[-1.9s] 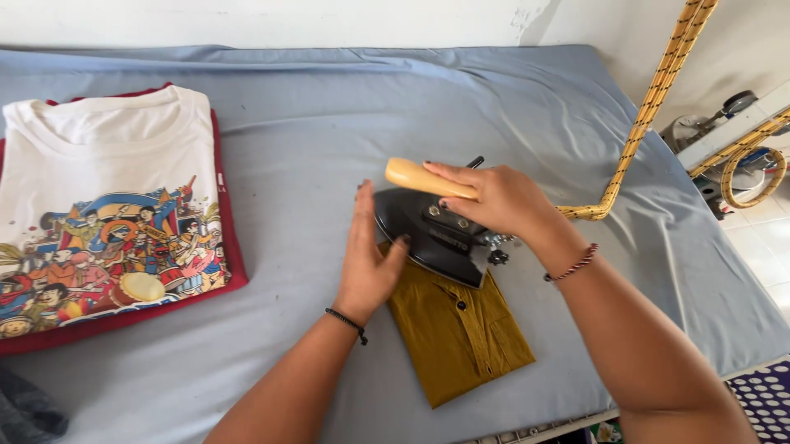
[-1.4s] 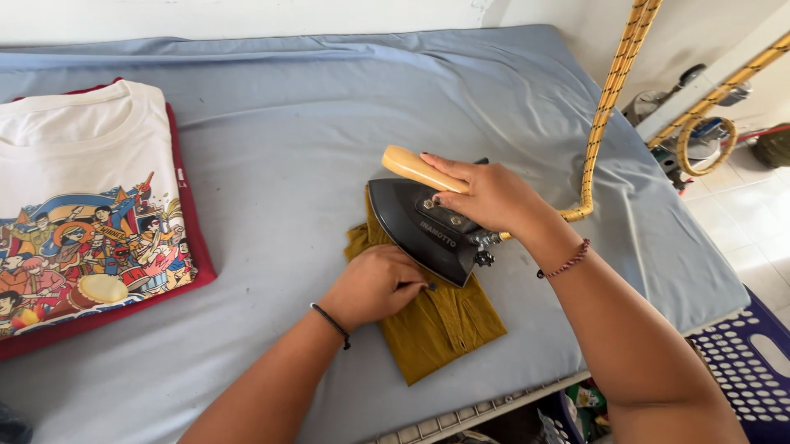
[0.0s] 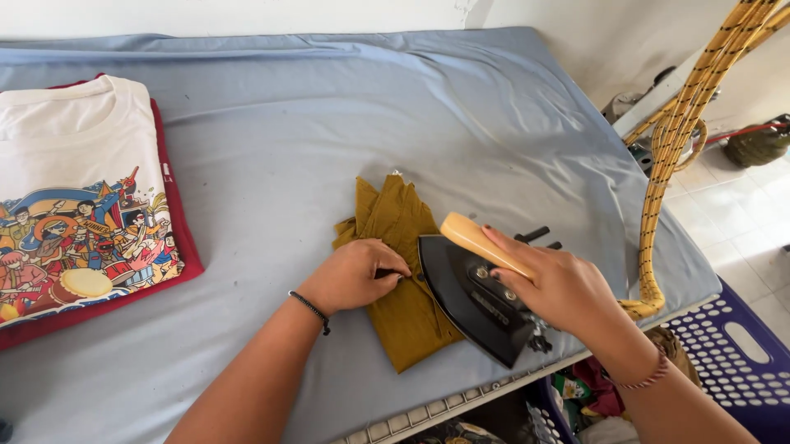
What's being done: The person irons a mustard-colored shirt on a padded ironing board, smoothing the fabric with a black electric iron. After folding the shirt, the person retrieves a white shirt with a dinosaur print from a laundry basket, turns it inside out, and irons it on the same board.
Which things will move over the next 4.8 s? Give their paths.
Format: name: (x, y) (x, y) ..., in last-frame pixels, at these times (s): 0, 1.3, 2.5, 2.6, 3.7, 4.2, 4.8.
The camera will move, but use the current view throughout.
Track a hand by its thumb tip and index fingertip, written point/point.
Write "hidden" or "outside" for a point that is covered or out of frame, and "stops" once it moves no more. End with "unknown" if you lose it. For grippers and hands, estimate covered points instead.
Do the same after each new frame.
black iron with wooden handle: (484, 287) (476, 264) (394, 316) (403, 324) (537, 242) (495, 209) (495, 209)
mustard-colored shirt: (401, 274) (401, 274) (401, 274) (401, 274) (401, 274) (414, 303) (360, 397)
left hand: (392, 277)/(405, 274) (377, 251)/(395, 240) (361, 223)/(376, 216) (375, 241)/(387, 228) (346, 244)/(332, 232) (429, 341)/(392, 293) outside
right hand: (496, 276)/(485, 226) (484, 250)/(481, 198) (401, 309)/(369, 259) (411, 320)/(374, 268) (546, 230)/(554, 207) (454, 268)/(463, 244) (437, 273)/(431, 261)

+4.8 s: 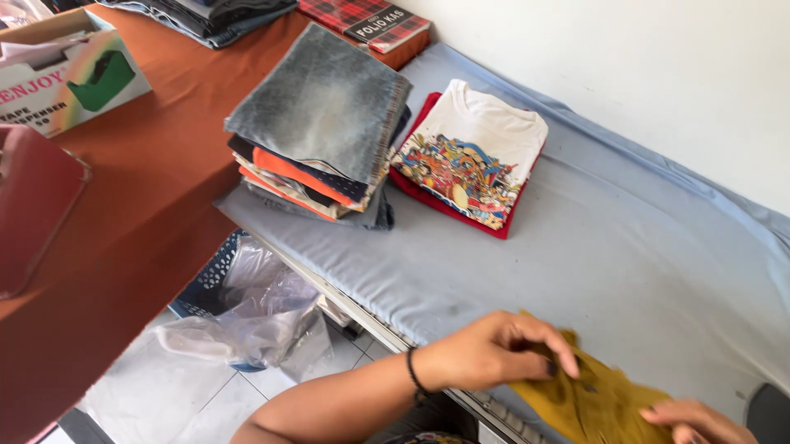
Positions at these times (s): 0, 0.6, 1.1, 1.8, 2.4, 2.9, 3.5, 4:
mustard-colored shirt: (590, 392) (342, 27) (333, 67) hidden hidden hidden hidden hidden
left hand: (544, 371)/(564, 377) (266, 45)/(283, 31) (334, 178)/(339, 155) outside outside outside outside outside
right hand: (646, 411)/(644, 399) (381, 111)/(368, 83) (474, 292)/(463, 259) outside outside outside outside outside

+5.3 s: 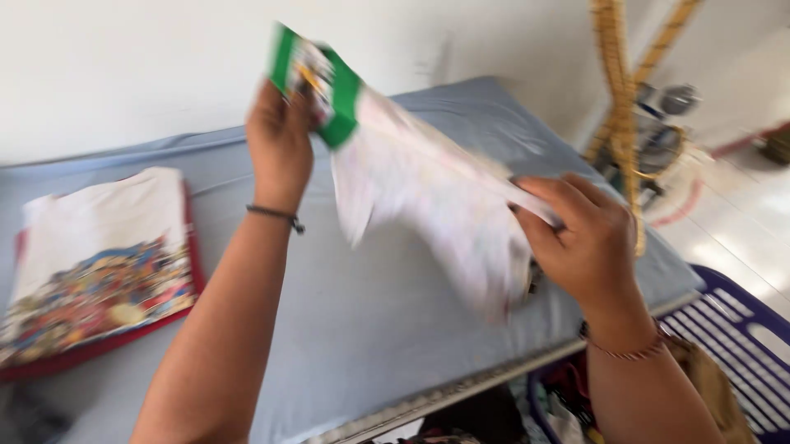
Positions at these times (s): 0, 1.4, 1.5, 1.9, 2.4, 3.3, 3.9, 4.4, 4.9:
white dinosaur-print shirt with green collar: (413, 185) (312, 250) (307, 255) (302, 256) (299, 256) (306, 248) (336, 252) (334, 260) (340, 262)
left hand: (302, 95)/(305, 77) (371, 274)/(361, 264) (368, 269)/(358, 256) (338, 247)/(348, 232) (338, 245)/(345, 236) (305, 233)/(310, 213) (254, 234)/(260, 213) (335, 260)/(318, 223) (311, 247)/(316, 229)
right hand: (513, 214)/(523, 193) (381, 258)/(384, 254) (367, 248)/(367, 240) (338, 234)/(342, 223) (338, 236)/(342, 228) (371, 221)/(369, 207) (402, 204)/(402, 196) (370, 230)/(368, 229) (351, 253)/(353, 236)

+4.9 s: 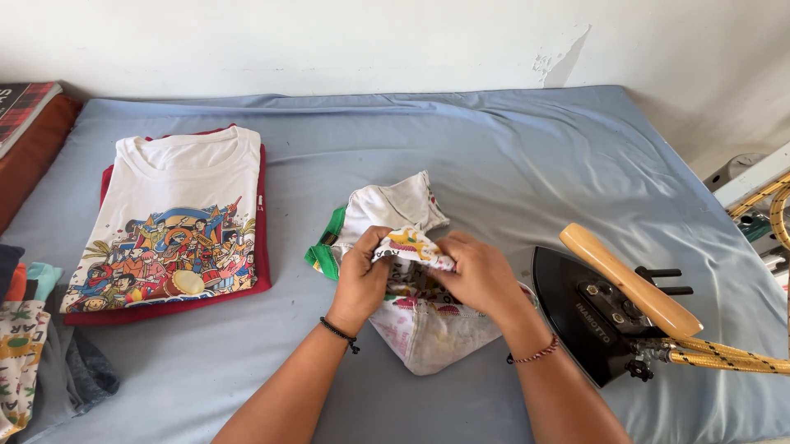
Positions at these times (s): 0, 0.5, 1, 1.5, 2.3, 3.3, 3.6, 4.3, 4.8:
white dinosaur-print shirt with green collar: (413, 274) (418, 285) (422, 294) (424, 307) (424, 310) (408, 315) stops
left hand: (390, 256)/(400, 238) (396, 263)/(403, 241) (405, 274)/(403, 246) (393, 257)/(401, 244) (401, 254)/(408, 244) (376, 232)/(381, 232) (364, 223)/(379, 236) (375, 229)/(390, 238) (403, 249)/(396, 242)
right hand: (432, 270)/(438, 251) (453, 252)/(451, 232) (474, 254)/(464, 229) (451, 261)/(454, 243) (461, 238)/(463, 216) (424, 274)/(431, 275) (434, 259)/(425, 264) (434, 258)/(431, 256) (435, 251)/(435, 245)

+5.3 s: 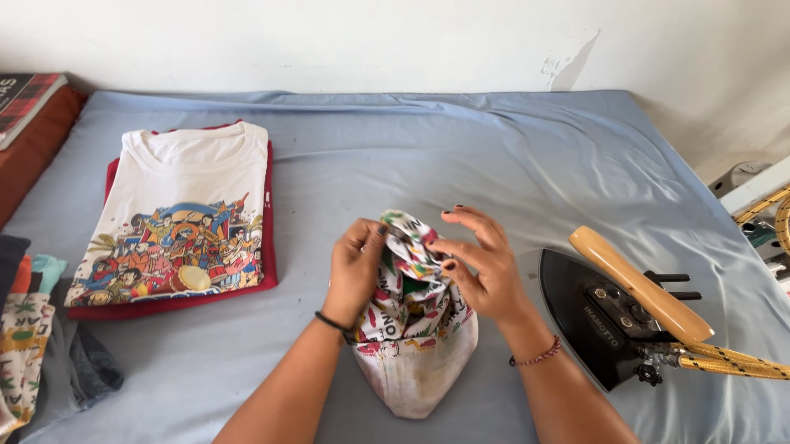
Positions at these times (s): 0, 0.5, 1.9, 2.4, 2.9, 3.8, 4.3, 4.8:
white dinosaur-print shirt with green collar: (411, 314) (413, 317) (411, 316) (412, 318) (417, 311) (413, 318) (426, 283) (414, 300)
left hand: (383, 228)/(388, 239) (412, 246)/(411, 250) (401, 245)/(405, 244) (389, 245)/(394, 238) (422, 274)/(413, 248) (420, 259)/(418, 226) (386, 256)/(396, 225) (395, 239)/(393, 221)
right hand: (442, 262)/(435, 247) (432, 273)/(430, 262) (440, 247)/(432, 242) (434, 255)/(431, 250) (489, 225)/(488, 218) (435, 271)/(439, 240) (532, 200)/(526, 204) (431, 307)/(439, 287)

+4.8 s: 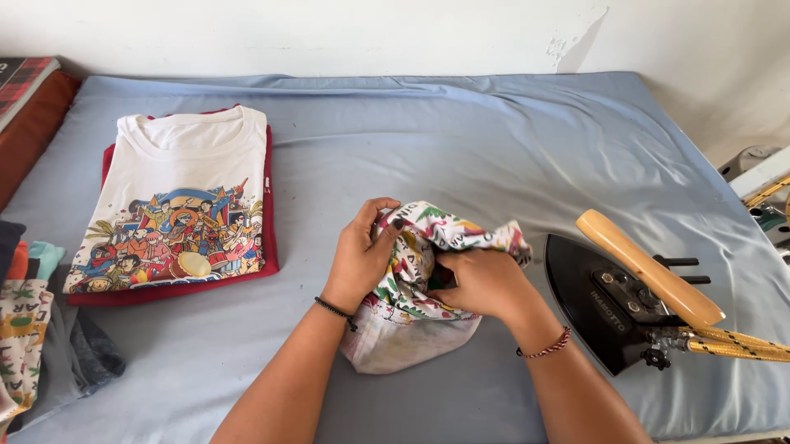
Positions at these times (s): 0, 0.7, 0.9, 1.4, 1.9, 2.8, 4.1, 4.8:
white dinosaur-print shirt with green collar: (417, 286) (418, 277) (422, 277) (410, 255) (416, 279) stops
left hand: (398, 224)/(395, 207) (395, 217)/(391, 197) (418, 244)/(397, 216) (338, 193)/(348, 203) (368, 204)/(374, 216) (357, 203)/(363, 215) (406, 231)/(407, 230) (397, 223)/(394, 228)
right hand: (434, 293)/(442, 273) (447, 255)/(449, 224) (459, 241)/(464, 205) (489, 224)/(473, 216) (424, 255)/(416, 234) (437, 243)/(438, 237) (448, 225)/(445, 217) (438, 248)/(445, 233)

